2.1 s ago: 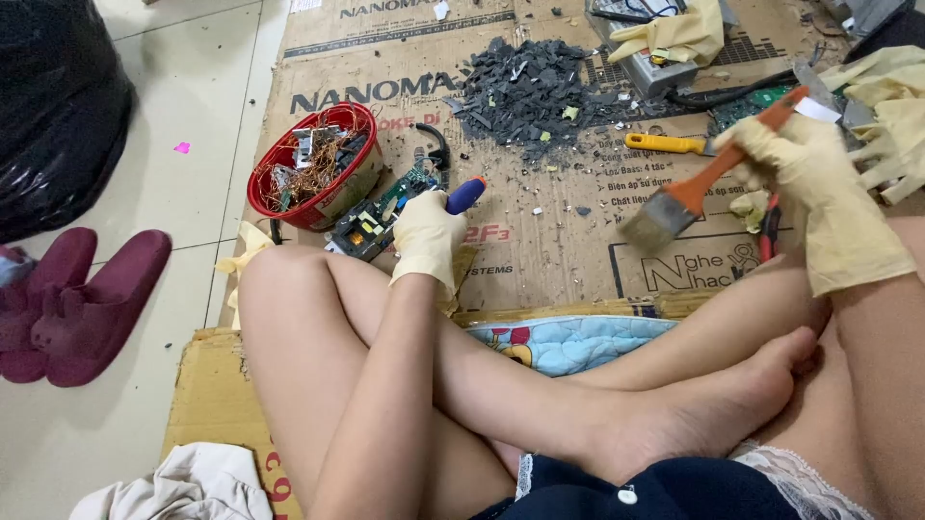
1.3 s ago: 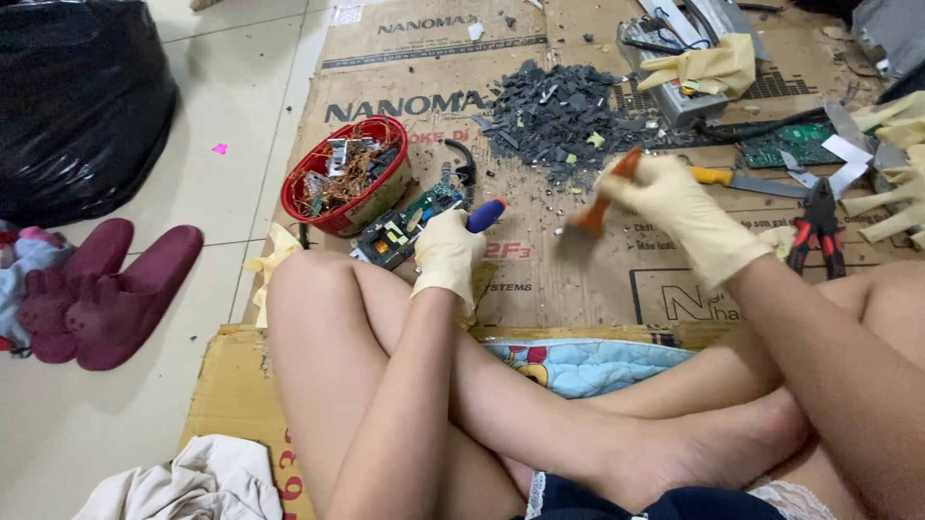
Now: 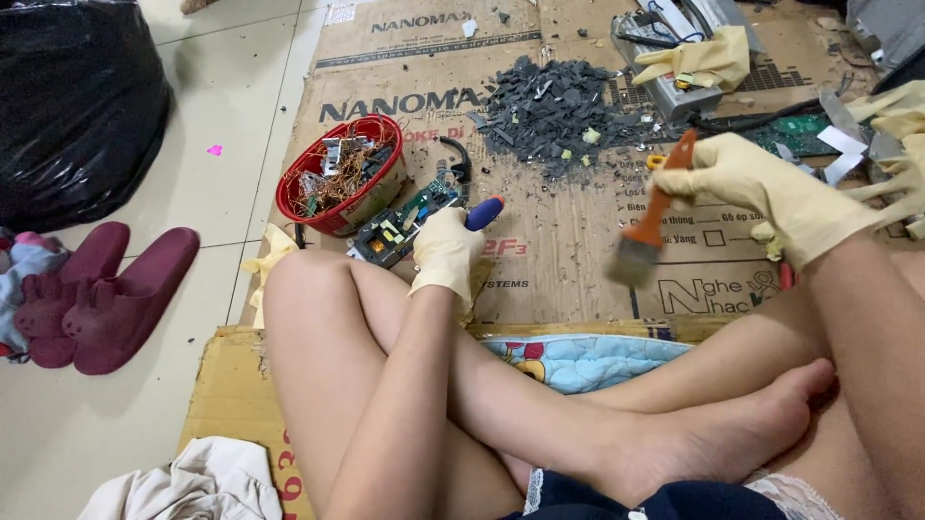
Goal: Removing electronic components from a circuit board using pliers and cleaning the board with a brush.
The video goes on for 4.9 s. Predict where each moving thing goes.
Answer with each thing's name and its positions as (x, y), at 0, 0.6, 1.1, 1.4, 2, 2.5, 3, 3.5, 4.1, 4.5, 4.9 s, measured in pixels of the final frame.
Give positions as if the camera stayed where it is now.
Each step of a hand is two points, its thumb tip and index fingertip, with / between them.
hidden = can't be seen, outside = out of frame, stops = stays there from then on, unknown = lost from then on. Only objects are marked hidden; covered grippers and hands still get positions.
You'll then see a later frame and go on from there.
orange-handled paintbrush: (653, 214) (508, 219) (531, 162) (487, 231) (565, 184) (447, 257) (547, 245) (583, 237) (678, 173) (701, 194) (785, 133)
blue and orange screwdriver: (480, 215) (460, 201) (428, 188) (414, 187) (482, 188) (525, 206) (484, 189) (486, 194) (493, 209) stops
left hand: (473, 238)/(472, 233) (459, 217)/(456, 214) (430, 204)/(428, 204) (420, 205)/(420, 204) (484, 207)/(476, 202) (515, 223)/(519, 197) (478, 210)/(480, 186) (476, 215)/(479, 198) (482, 224)/(480, 212) (490, 225)/(487, 214) (490, 226)/(485, 212)
right hand: (661, 183)/(659, 194) (517, 202)/(529, 203) (530, 169)/(530, 152) (496, 213)/(494, 212) (595, 174)/(594, 171) (507, 258)/(506, 248) (567, 214)/(561, 219) (594, 203)/(595, 205) (696, 163)/(693, 160) (736, 162)/(739, 175) (782, 127)/(794, 131)

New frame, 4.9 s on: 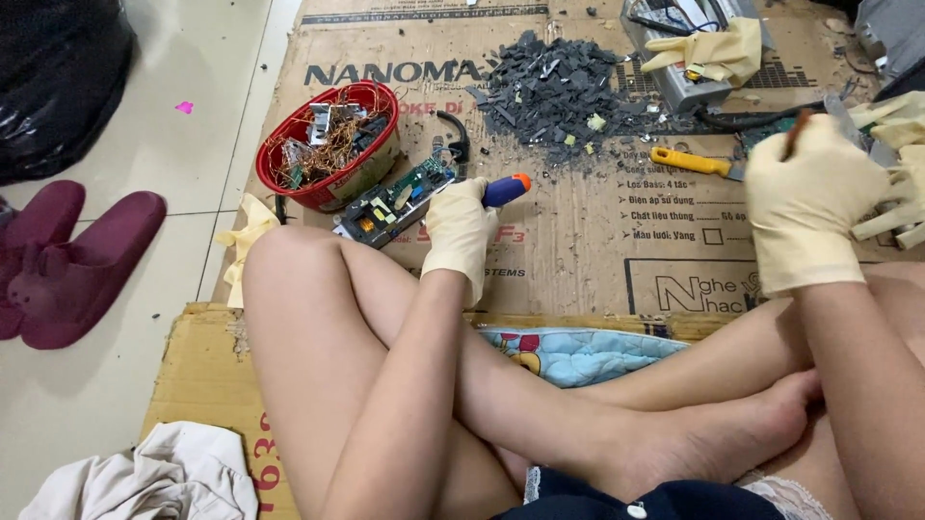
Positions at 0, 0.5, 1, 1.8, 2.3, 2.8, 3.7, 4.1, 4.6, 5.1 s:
orange-handled paintbrush: (793, 137) (779, 117) (674, 141) (679, 160) (607, 225) (554, 245) (593, 199) (608, 195) (629, 230) (657, 187)
blue and orange screwdriver: (500, 191) (504, 195) (510, 203) (513, 201) (515, 204) (519, 202) (519, 215) (519, 219) stops
left hand: (489, 209)/(485, 194) (486, 212)/(487, 194) (493, 221)/(497, 206) (497, 221)/(501, 201) (499, 222)/(504, 198) (502, 219)/(507, 195) (494, 212)/(496, 215) (501, 243)/(496, 230) stops
right hand: (791, 131)/(802, 136) (776, 104)/(773, 121) (717, 153)/(723, 143) (763, 131)/(719, 147) (639, 187)/(646, 192) (573, 215)/(570, 214) (661, 177)/(634, 184) (662, 173)/(655, 182) (696, 171)/(682, 193) (758, 170)/(714, 180)

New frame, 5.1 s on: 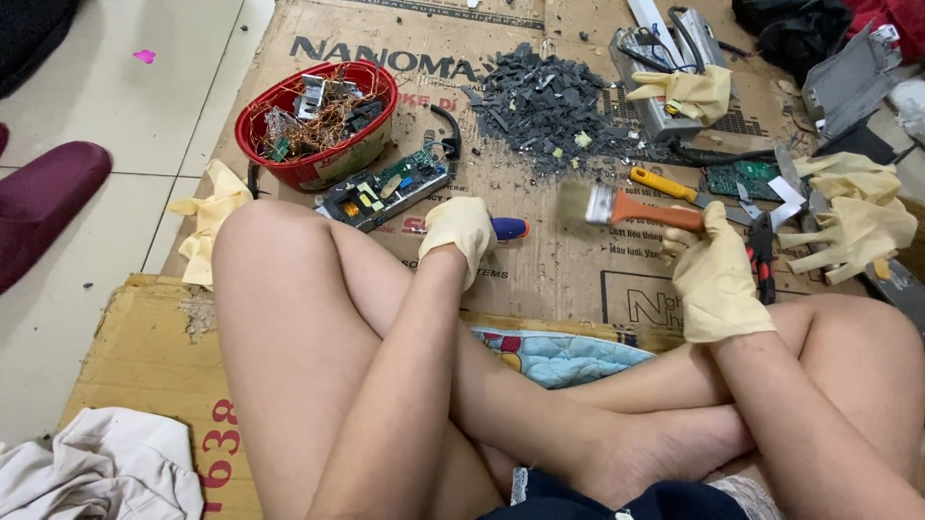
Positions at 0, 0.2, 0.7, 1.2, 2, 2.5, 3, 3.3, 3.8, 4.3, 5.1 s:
orange-handled paintbrush: (633, 209) (629, 270) (697, 183) (733, 270) (724, 195) (651, 172) (684, 291) (658, 183) (613, 276) (644, 210) (650, 214)
blue and orange screwdriver: (504, 228) (505, 233) (506, 238) (506, 235) (510, 243) (512, 247) (519, 242) (518, 244) (512, 241) stops
left hand: (482, 248)/(476, 236) (484, 245)/(474, 238) (484, 254)/(474, 245) (486, 249)/(476, 242) (486, 248)/(480, 248) (491, 261)/(483, 252) (499, 254)/(495, 245) (495, 261)/(496, 245) (491, 250)/(484, 247) (491, 264)/(484, 254) (492, 268)/(491, 256)
right hand: (723, 205)/(683, 209) (692, 220)/(682, 233) (748, 192)/(738, 193) (776, 207)/(784, 223) (723, 189)/(726, 202) (681, 167)/(674, 169) (710, 215)/(719, 238) (702, 163)/(685, 166) (668, 220)/(653, 235) (726, 190)/(703, 195) (710, 214)/(696, 205)

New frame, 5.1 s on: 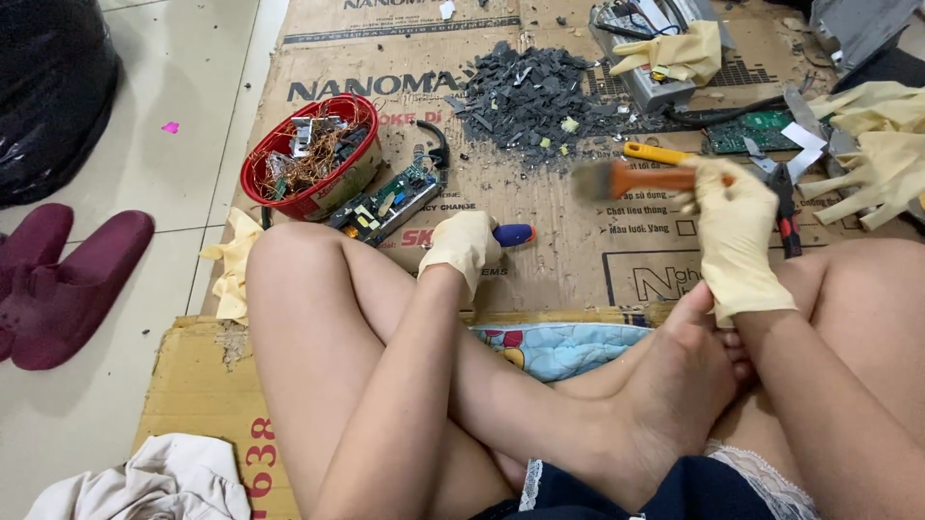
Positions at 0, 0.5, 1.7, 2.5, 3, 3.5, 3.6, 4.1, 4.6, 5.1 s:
orange-handled paintbrush: (643, 179) (642, 187) (664, 254) (619, 174) (582, 220) stops
blue and orange screwdriver: (507, 234) (504, 240) (505, 236) (507, 234) (490, 216) (511, 239) stops
left hand: (492, 261)/(492, 249) (486, 263)/(491, 249) (483, 253)/(491, 239) (487, 255)/(492, 243) (481, 233)/(478, 224) (482, 206)/(477, 203) (479, 202)/(475, 200) (492, 198)/(484, 202) (496, 201)/(487, 203) (486, 197)/(474, 208)
right hand: (702, 168)/(686, 161) (721, 180)/(696, 180) (722, 165)/(695, 202) (691, 173)/(673, 170) (682, 190)/(664, 192) (690, 197)/(673, 201) (682, 205)/(676, 200) (719, 215)/(743, 205) (619, 252)/(611, 256) (759, 144)/(748, 139)

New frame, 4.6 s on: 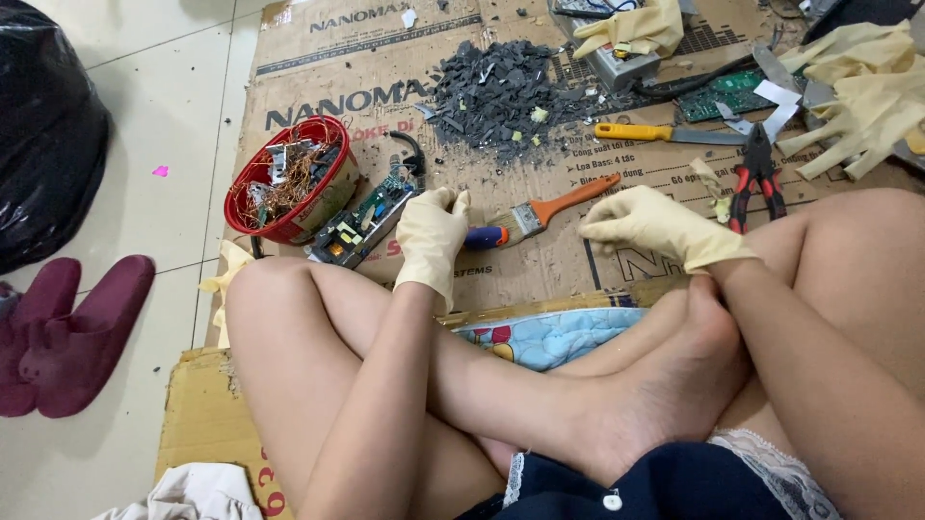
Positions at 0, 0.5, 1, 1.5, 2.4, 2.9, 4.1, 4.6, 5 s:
power supply circuit board: (363, 224) (363, 224) (363, 224) (372, 229) (459, 211) (476, 215) (476, 214) (448, 212) (455, 205)
red and black pliers: (756, 169) (756, 169) (756, 169) (756, 169) (756, 169) (771, 146) (729, 140) (559, 197) (524, 209)
left hand: (465, 199)/(459, 203) (455, 197)/(446, 209) (450, 200)/(446, 203) (405, 220)/(388, 208) (493, 220)/(478, 214) (507, 226)/(504, 211) (533, 251)/(502, 176) (526, 223)/(487, 174) (529, 222)/(492, 170)
right hand: (587, 233)/(581, 238) (725, 105)/(715, 102) (612, 146)/(607, 153) (572, 207)/(570, 223) (669, 179)/(674, 184) (723, 169)/(784, 169) (643, 163)/(632, 151) (595, 209)/(587, 209) (581, 232)/(586, 228)

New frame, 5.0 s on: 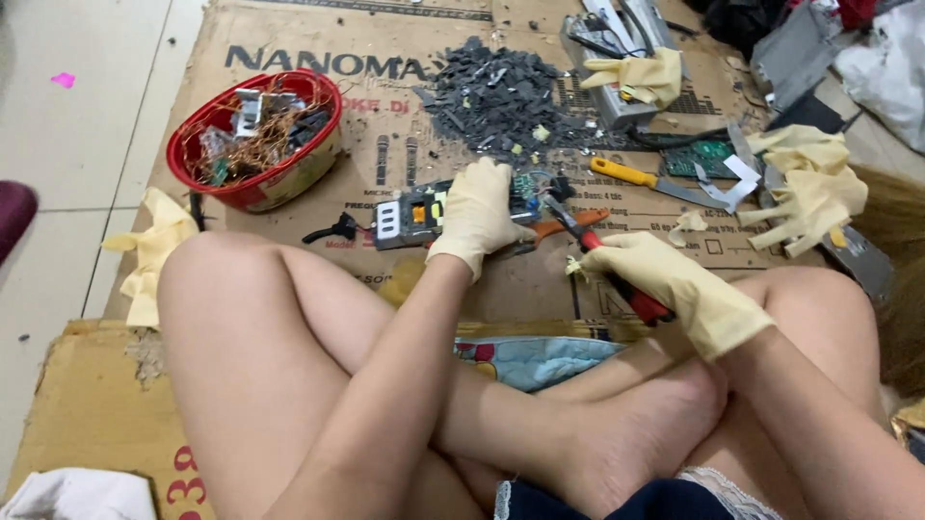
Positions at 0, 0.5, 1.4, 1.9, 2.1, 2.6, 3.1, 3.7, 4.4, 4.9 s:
power supply circuit board: (458, 212) (450, 222) (458, 237) (455, 236) (454, 235) (454, 234) (454, 234) (458, 236) (467, 229) (486, 225)
red and black pliers: (596, 250) (656, 227) (600, 268) (590, 270) (591, 270) (585, 263) (580, 265) (581, 283) (594, 266) (602, 252)
left hand: (531, 246)/(502, 184) (498, 240)/(500, 199) (451, 270)/(501, 250) (462, 265)/(498, 247) (462, 266)/(498, 248) (465, 267)/(500, 249) (462, 270)/(499, 249) (453, 280)/(503, 257) (475, 269)/(520, 235) (506, 260)/(528, 219)
right hand: (583, 267)/(582, 263) (656, 229)/(654, 241) (632, 274)/(604, 262) (631, 279)/(604, 266) (624, 276)/(598, 263) (625, 270)/(617, 271) (619, 271)/(601, 268) (583, 310)/(607, 307) (588, 286)/(618, 258) (597, 269)/(615, 263)

